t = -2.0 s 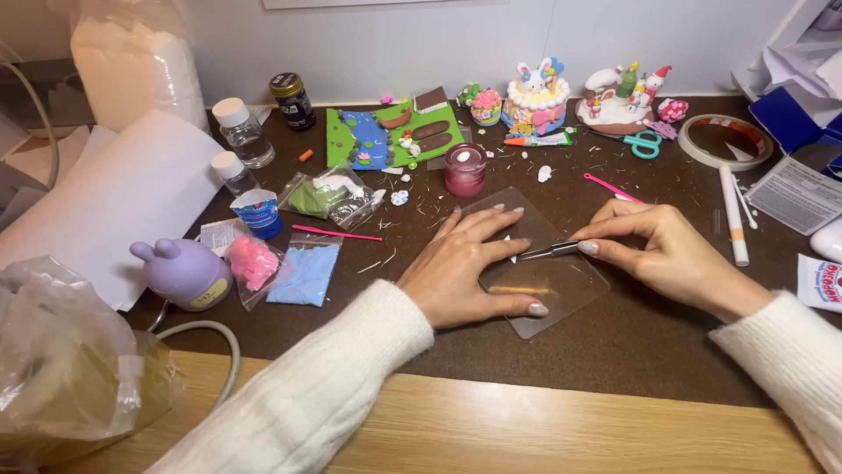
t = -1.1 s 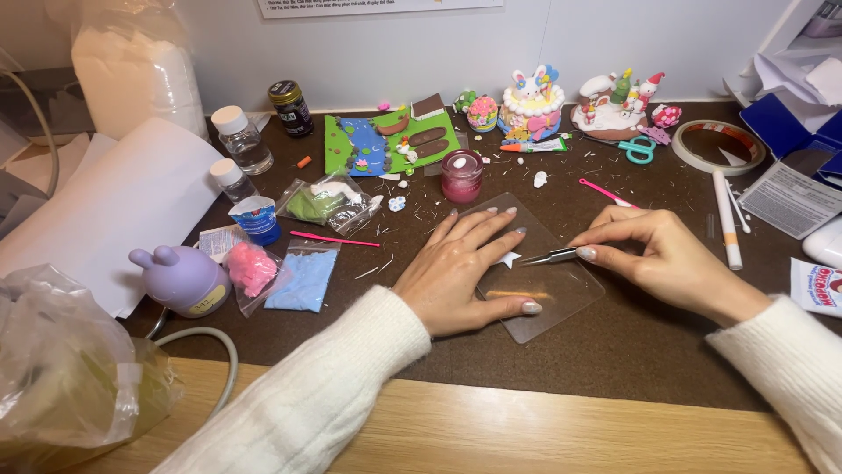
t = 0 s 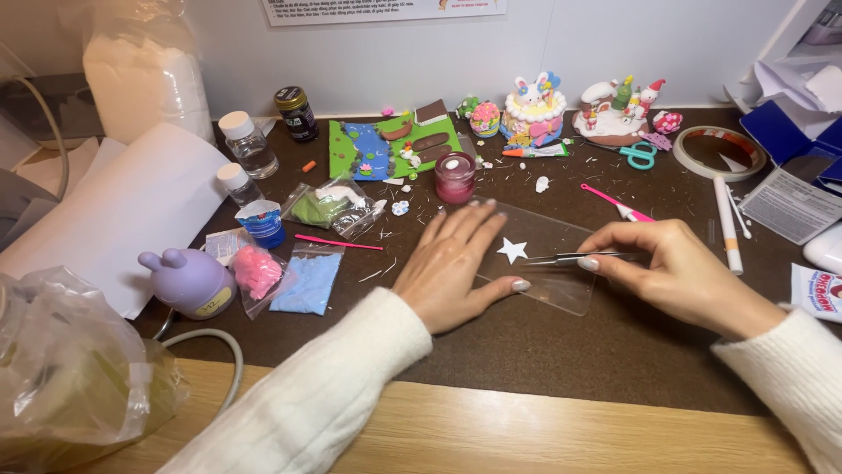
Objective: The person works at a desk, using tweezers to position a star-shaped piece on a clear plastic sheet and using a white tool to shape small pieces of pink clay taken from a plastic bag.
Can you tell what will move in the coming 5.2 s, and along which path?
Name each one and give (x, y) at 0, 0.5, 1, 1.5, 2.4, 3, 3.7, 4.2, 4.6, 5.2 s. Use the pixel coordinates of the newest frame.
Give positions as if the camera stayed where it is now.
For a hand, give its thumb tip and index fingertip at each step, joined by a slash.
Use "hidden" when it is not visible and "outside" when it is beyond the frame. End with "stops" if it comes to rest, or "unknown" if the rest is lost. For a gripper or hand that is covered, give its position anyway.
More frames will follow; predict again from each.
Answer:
metal tweezers: (571, 259) (564, 256) (564, 255) (565, 254) (570, 254) (572, 254) (570, 253) (571, 253) (571, 254) (601, 227)
left hand: (521, 284)/(503, 215) (520, 284)/(513, 231) (520, 285)/(517, 236) (518, 286)/(520, 242) (518, 285)/(525, 248) (518, 285)/(527, 246) (520, 285)/(527, 240) (519, 284)/(527, 252) (519, 286)/(527, 245) (518, 283)/(532, 238)
right hand: (586, 262)/(580, 264) (577, 260)/(573, 258) (577, 261)/(573, 256) (577, 260)/(577, 255) (585, 258)/(581, 258) (588, 257)/(585, 258) (588, 257)/(585, 259) (588, 257)/(585, 259) (585, 258)/(583, 259) (620, 231)/(613, 231)

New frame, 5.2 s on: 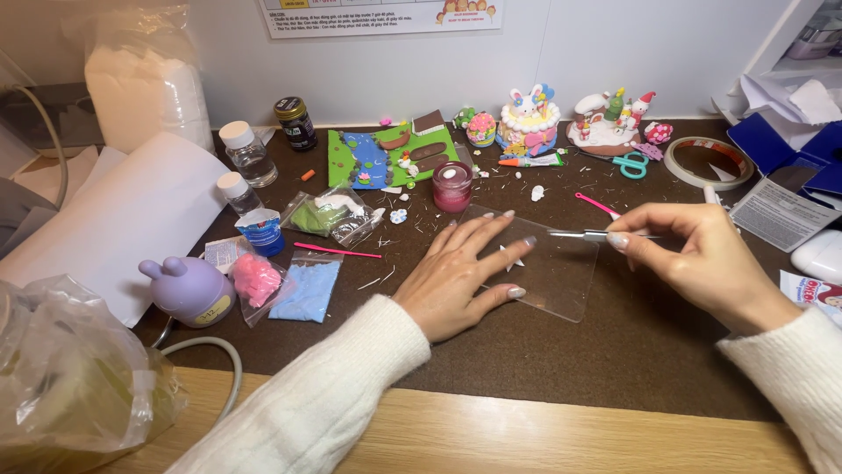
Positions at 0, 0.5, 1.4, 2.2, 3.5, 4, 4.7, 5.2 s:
metal tweezers: (596, 236) (574, 262) (594, 234) (601, 243) (598, 243) (625, 277) stops
yellow sculpting tool with white tips: (621, 223) (621, 223) (621, 223) (621, 223) (644, 247) (670, 266) (619, 299) (671, 244)
left hand: (515, 290)/(529, 246) (515, 291)/(526, 254) (517, 287)/(522, 249) (518, 291)/(502, 232) (518, 293)/(509, 247) (517, 290)/(503, 239) stops
right hand: (614, 239)/(608, 239) (590, 263)/(592, 271) (607, 240)/(605, 249) (612, 258)/(644, 268) (613, 247)/(616, 222) (662, 280)/(640, 219) (586, 272)/(566, 273) (628, 229)/(618, 211)

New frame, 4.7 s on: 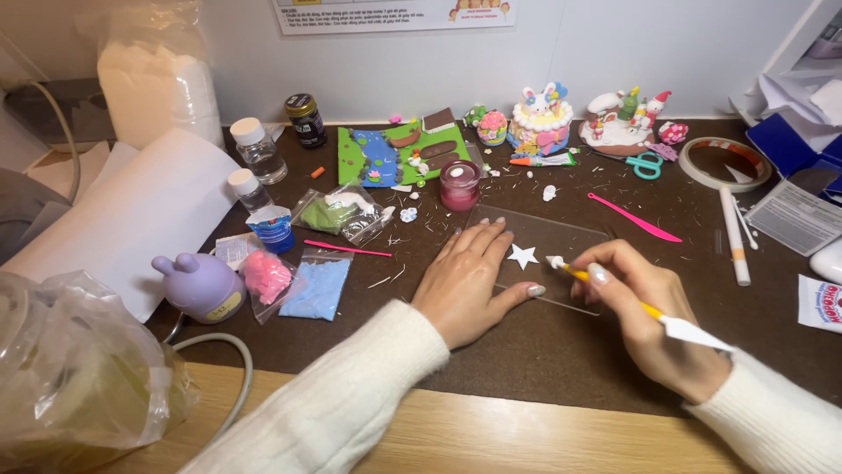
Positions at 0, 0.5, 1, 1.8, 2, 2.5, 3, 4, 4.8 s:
yellow sculpting tool with white tips: (631, 300) (688, 245) (685, 237) (660, 272) (632, 296) (609, 306) (607, 309) (617, 305) (609, 310)
left hand: (535, 289)/(510, 235) (532, 289)/(511, 236) (532, 289)/(511, 235) (534, 289)/(510, 236) (534, 290)/(514, 237) (533, 291)/(512, 237) (533, 289)/(510, 238) (535, 287)/(521, 237) (532, 287)/(530, 255)
right hand: (597, 272)/(575, 273) (641, 229)/(631, 211) (641, 243)/(634, 229) (588, 262)/(590, 250) (572, 276)/(575, 269) (557, 280)/(565, 286) (556, 284)/(565, 291) (561, 280)/(567, 287) (556, 284)/(568, 294)

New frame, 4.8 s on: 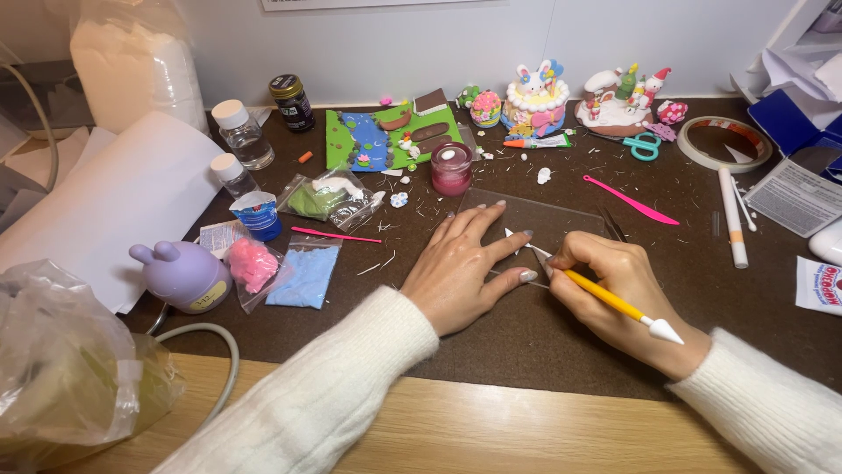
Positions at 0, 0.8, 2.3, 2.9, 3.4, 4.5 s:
yellow sculpting tool with white tips: (604, 295) (726, 243) (766, 227) (754, 225) (762, 218) (593, 277)
left hand: (525, 273)/(524, 240) (477, 217)/(480, 203) (495, 162)/(499, 158) (585, 225)/(594, 203) (495, 147)/(480, 156) (483, 191)/(476, 201)
right hand: (549, 269)/(562, 279) (623, 218)/(638, 232) (650, 202)/(682, 217) (640, 214)/(661, 219) (654, 200)/(678, 210) (544, 287)/(575, 224)

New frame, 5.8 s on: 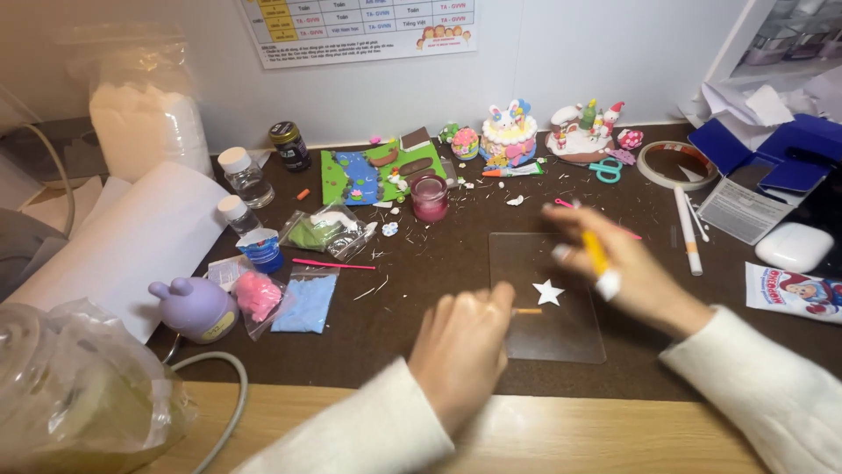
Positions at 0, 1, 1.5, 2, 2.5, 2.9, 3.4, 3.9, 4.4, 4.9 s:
clear plastic sheet: (542, 296) (533, 294) (534, 295) (495, 313) (498, 268) stops
white clay star: (547, 292) (536, 290) (534, 291) (499, 306) (493, 259) stops
yellow sculpting tool with white tips: (595, 252) (598, 258) (601, 258) (524, 338) (589, 263) (543, 298) (545, 301) (537, 302) (531, 307) (599, 245)
left hand: (479, 334)/(495, 320) (463, 288)/(495, 268) (485, 288)/(489, 254) (475, 281)/(467, 244) (481, 279)/(435, 264) (482, 289)/(482, 253) (491, 295)/(493, 254) (490, 292)/(459, 240) (454, 267)/(449, 236) (424, 268)/(447, 230)
right hand: (557, 254)/(545, 211) (567, 243)/(565, 252) (568, 239)/(556, 236) (478, 400)/(499, 297) (551, 291)/(556, 236) (506, 318)/(500, 265) (510, 316)/(508, 278) (503, 318)/(496, 272) (496, 318)/(487, 275) (569, 238)/(564, 202)

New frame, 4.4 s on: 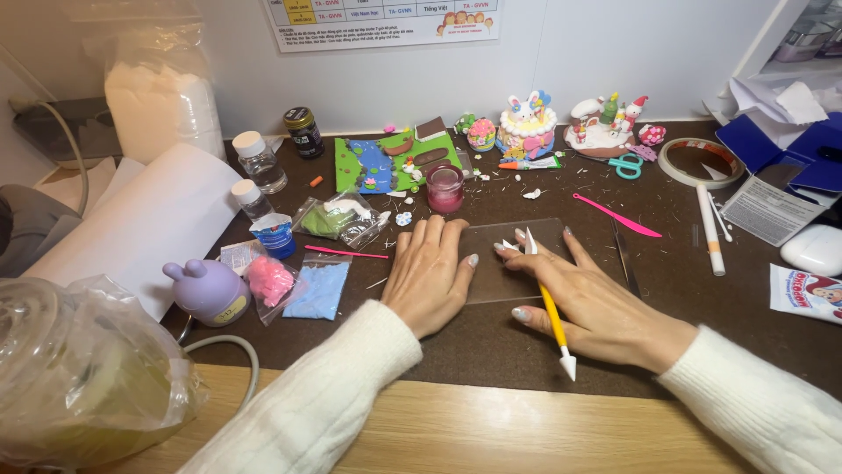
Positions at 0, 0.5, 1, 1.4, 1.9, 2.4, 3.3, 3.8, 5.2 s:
yellow sculpting tool with white tips: (549, 303) (622, 242) (750, 158) (669, 190) (650, 233) (649, 236) (647, 240) (652, 246) (662, 248)
plastic bag of pink clay: (270, 280) (270, 280) (270, 280) (270, 280) (270, 280) (270, 280) (270, 280) hidden (500, 268)
left hand: (470, 260)/(466, 227) (439, 260)/(464, 222) (469, 244)/(474, 226) (469, 252)/(479, 239) (467, 250)/(475, 245) (488, 267)/(459, 264) (371, 259)/(371, 246) (278, 253)/(284, 245) (503, 262)/(495, 252)
right hand: (513, 313)/(504, 269) (591, 234)/(586, 197) (691, 169)/(720, 245) (648, 206)/(703, 265) (629, 240)/(683, 285) (626, 238)/(693, 281) (634, 246)/(678, 285) (649, 207)/(668, 210) (533, 297)/(525, 303)

